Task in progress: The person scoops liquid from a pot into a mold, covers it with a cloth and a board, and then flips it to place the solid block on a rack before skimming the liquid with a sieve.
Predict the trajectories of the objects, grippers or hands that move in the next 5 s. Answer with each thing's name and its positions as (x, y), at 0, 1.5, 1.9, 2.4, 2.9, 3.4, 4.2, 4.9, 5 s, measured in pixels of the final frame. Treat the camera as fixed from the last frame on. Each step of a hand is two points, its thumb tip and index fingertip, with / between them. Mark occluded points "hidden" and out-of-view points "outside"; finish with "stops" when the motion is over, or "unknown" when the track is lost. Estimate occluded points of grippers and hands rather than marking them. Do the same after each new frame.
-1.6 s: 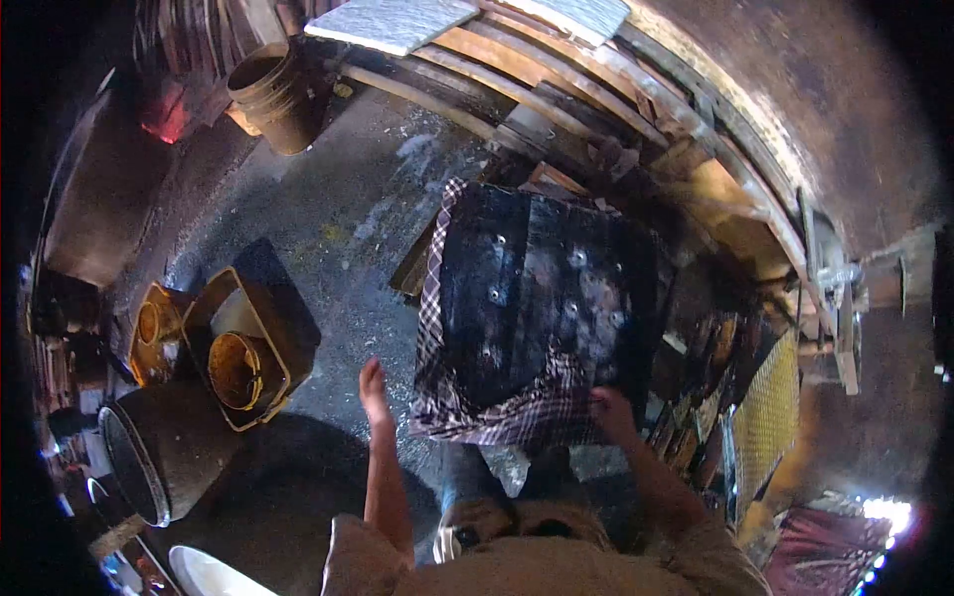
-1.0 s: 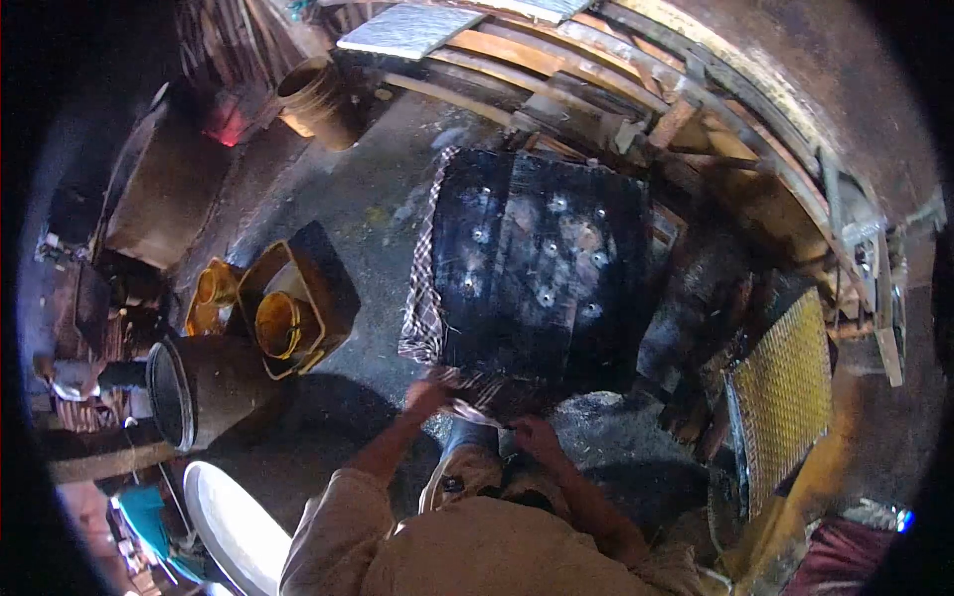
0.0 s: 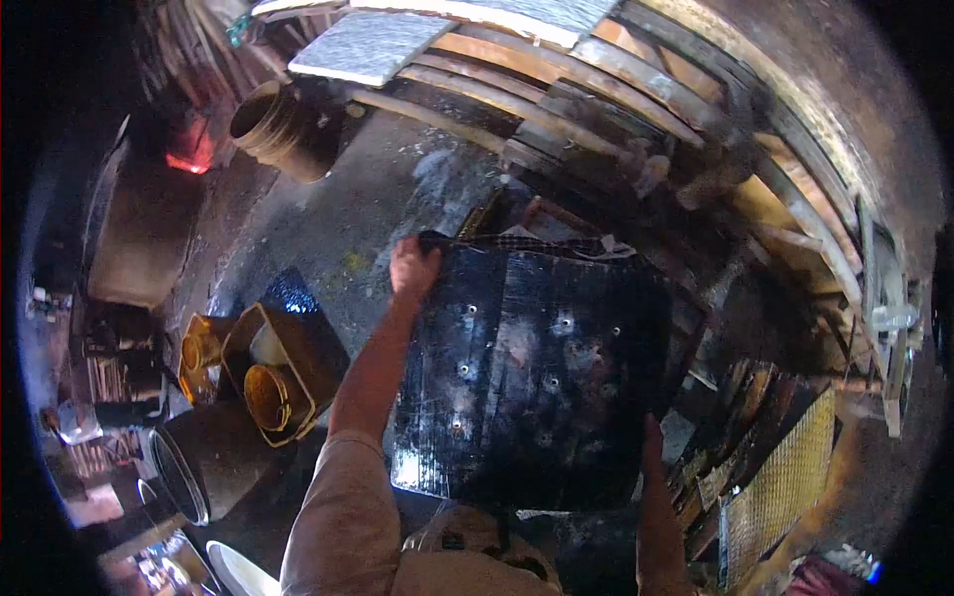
black square mold board with wooden frame and grid: (531, 372) (777, 530) hidden (803, 531) (797, 508) (792, 516) hidden hidden hidden
dark plaid cloth: (522, 243) (522, 243) (522, 243) (522, 243) (522, 243) (522, 243) (498, 382) (440, 384) (464, 387)
left hand: (436, 256)/(419, 244) (582, 521)/(595, 502) (804, 551)/(810, 548) (722, 553)/(715, 543) (746, 543)/(765, 518) (739, 547)/(754, 507) (426, 415)/(427, 407) (373, 478)/(370, 473) (394, 492)/(386, 479)

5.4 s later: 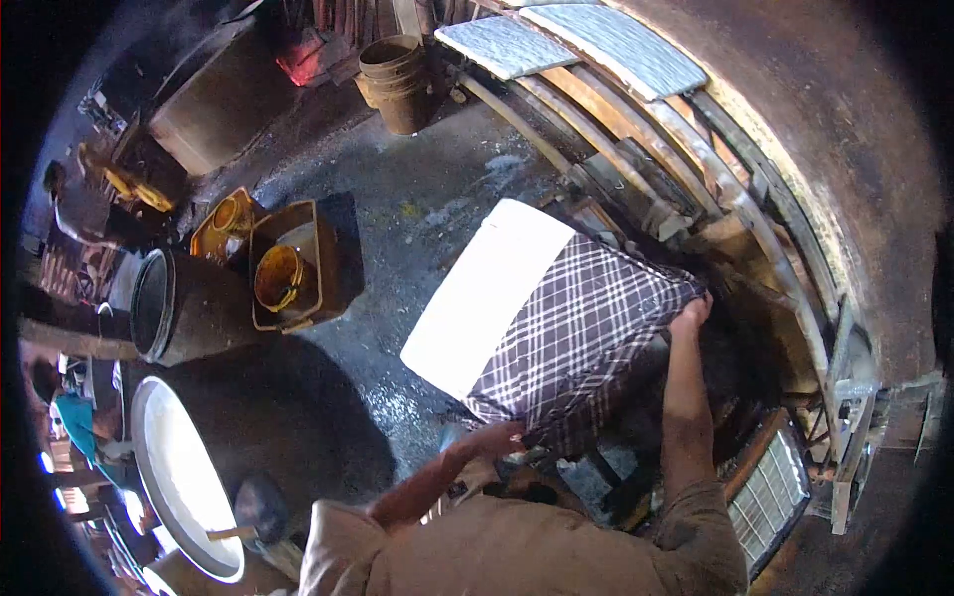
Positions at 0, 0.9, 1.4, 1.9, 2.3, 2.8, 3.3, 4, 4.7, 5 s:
dark plaid cloth: (581, 340) (651, 388) hidden hidden hidden (632, 371) stops
white square tofu slab on tray: (499, 305) (499, 305) (544, 330) (530, 341) (527, 344) (527, 325) (463, 213) (535, 155) (564, 137) (576, 130)
left hand: (526, 445)/(525, 432) (571, 467)/(572, 456) (405, 334)/(411, 328) (449, 297)/(443, 292) (479, 276)/(469, 267) (470, 233)/(468, 224) (414, 110)/(423, 104) (522, 76)/(520, 78) (552, 73)/(546, 72) (549, 75)/(544, 73)
right hand: (705, 288)/(699, 277) (698, 382)/(698, 379) (603, 423)/(603, 419) (612, 389)/(615, 386) (623, 350)/(625, 353) (596, 349)/(618, 358) (512, 241)/(518, 255) (608, 147)/(613, 160) (650, 156)/(650, 163) (651, 161)/(651, 167)

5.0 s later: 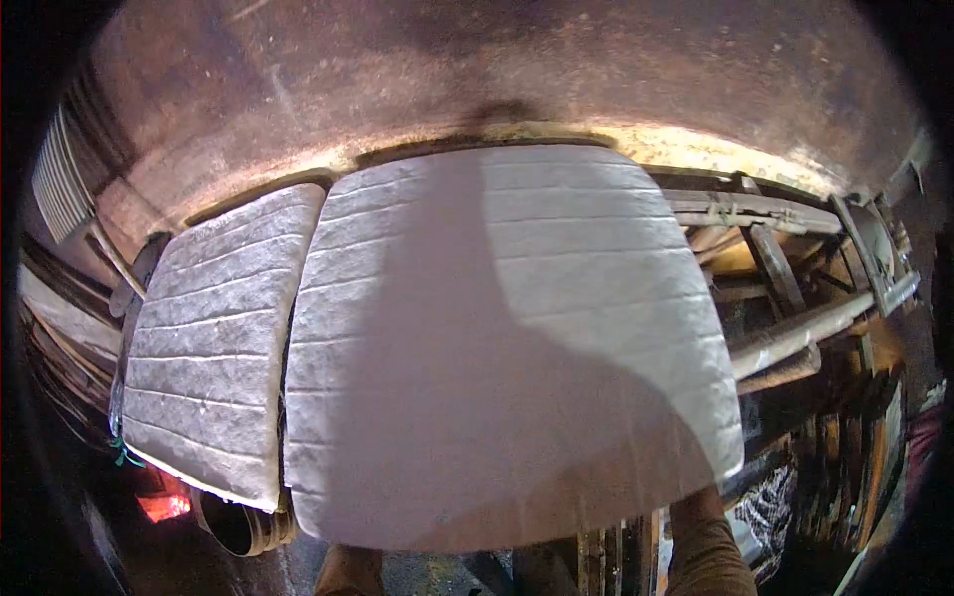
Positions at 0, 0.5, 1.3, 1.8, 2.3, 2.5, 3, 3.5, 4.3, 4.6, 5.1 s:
dark plaid cloth: (765, 514) (765, 514) (765, 514) (753, 503) (744, 547) (725, 532) (716, 520) (718, 536) (897, 478) (866, 511) hidden
white square tofu slab on tray: (544, 456) (547, 410) stops
left hand: (407, 416)/(389, 405) (450, 595)/(434, 573) outside outside outside outside (708, 585)/(706, 586) outside unknown
right hand: (665, 392)/(663, 389) (677, 539)/(675, 537) outside (761, 554)/(764, 550) outside (722, 580)/(717, 577) (739, 553)/(736, 556) (740, 575)/(737, 578) (828, 572)/(821, 565) unknown

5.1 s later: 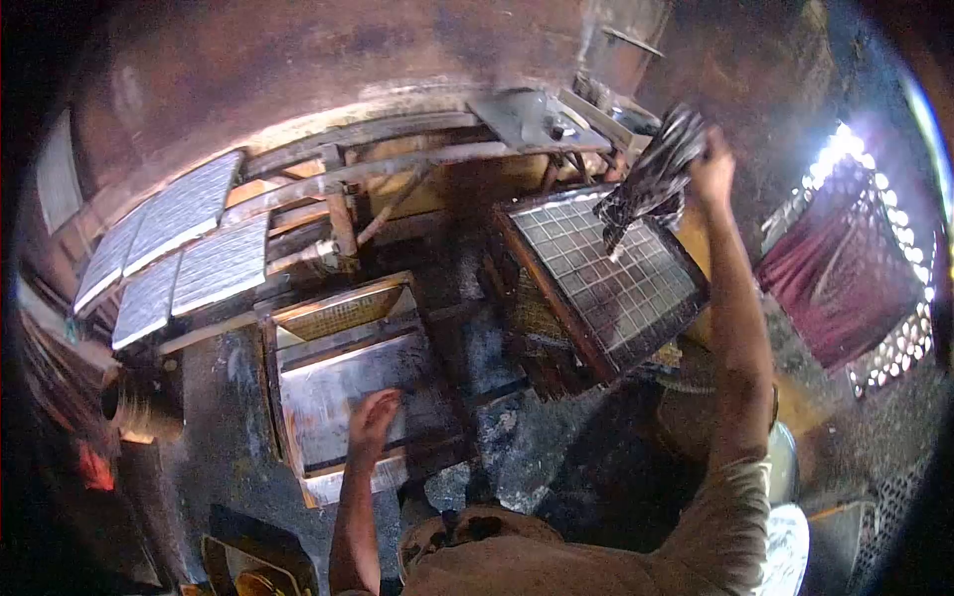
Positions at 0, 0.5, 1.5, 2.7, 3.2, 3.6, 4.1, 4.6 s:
dark plaid cloth: (653, 179) (625, 264) (625, 264) hidden hidden hidden hidden hidden
gray wooden board with two battens: (365, 405) (367, 409) (543, 306) (607, 283) (609, 280) (630, 264) (639, 251) (608, 268)
round woven bamboo sieve: (686, 367) (686, 367) (686, 367) (686, 367) (686, 367) (686, 367) (694, 349) (769, 308)
left hand: (388, 403)/(389, 393) (311, 483)/(311, 486) (411, 389)/(416, 393) (409, 380)/(414, 383) (708, 325)/(713, 308) (715, 331)/(712, 306) stops
right hand: (694, 153)/(698, 130) (464, 433)/(480, 423) (681, 366)/(675, 353) (591, 486)/(588, 488) (697, 405)/(694, 403) (704, 392)/(704, 391) (701, 349)/(701, 350) (792, 314)/(789, 306)

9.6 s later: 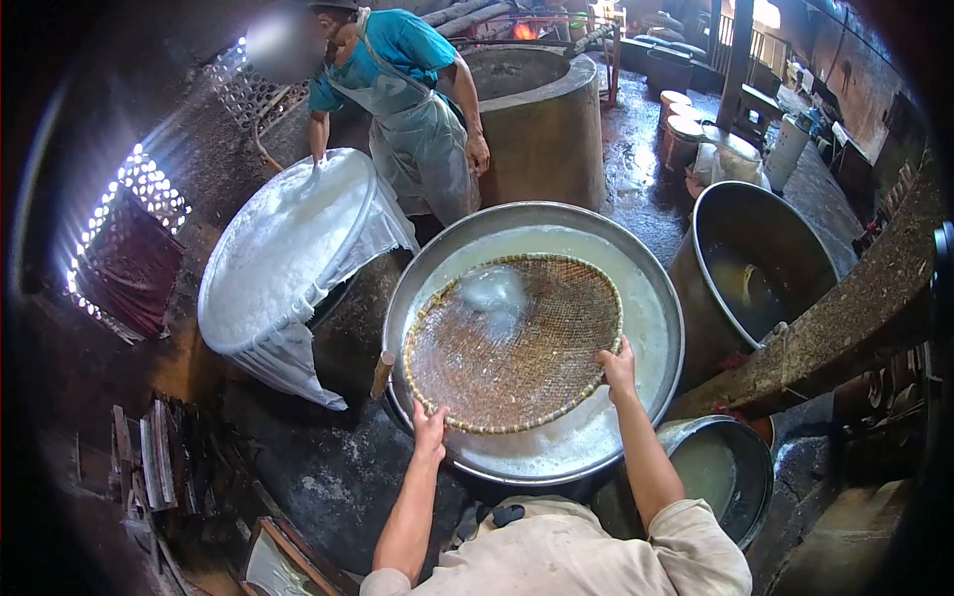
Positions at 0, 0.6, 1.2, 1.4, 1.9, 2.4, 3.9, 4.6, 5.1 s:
round woven bamboo sieve: (513, 343) (522, 437) (599, 393) (594, 350) (519, 335) (508, 413) (511, 353) (548, 438) (571, 360)
left hand: (447, 407)/(427, 389) (434, 479)/(428, 458) (504, 418)/(502, 395) (504, 384)/(497, 363) (443, 390)/(427, 373) (423, 460)/(415, 440) (434, 408)/(421, 390) (455, 455)/(453, 431) (474, 384)/(471, 367)
right hand: (602, 353)/(612, 331) (621, 475)/(641, 445) (676, 442)/(697, 419) (672, 391)/(688, 370) (606, 353)/(618, 331) (599, 446)/(622, 418) (604, 371)/(613, 347) (639, 485)/(660, 459) (654, 394)/(667, 376)

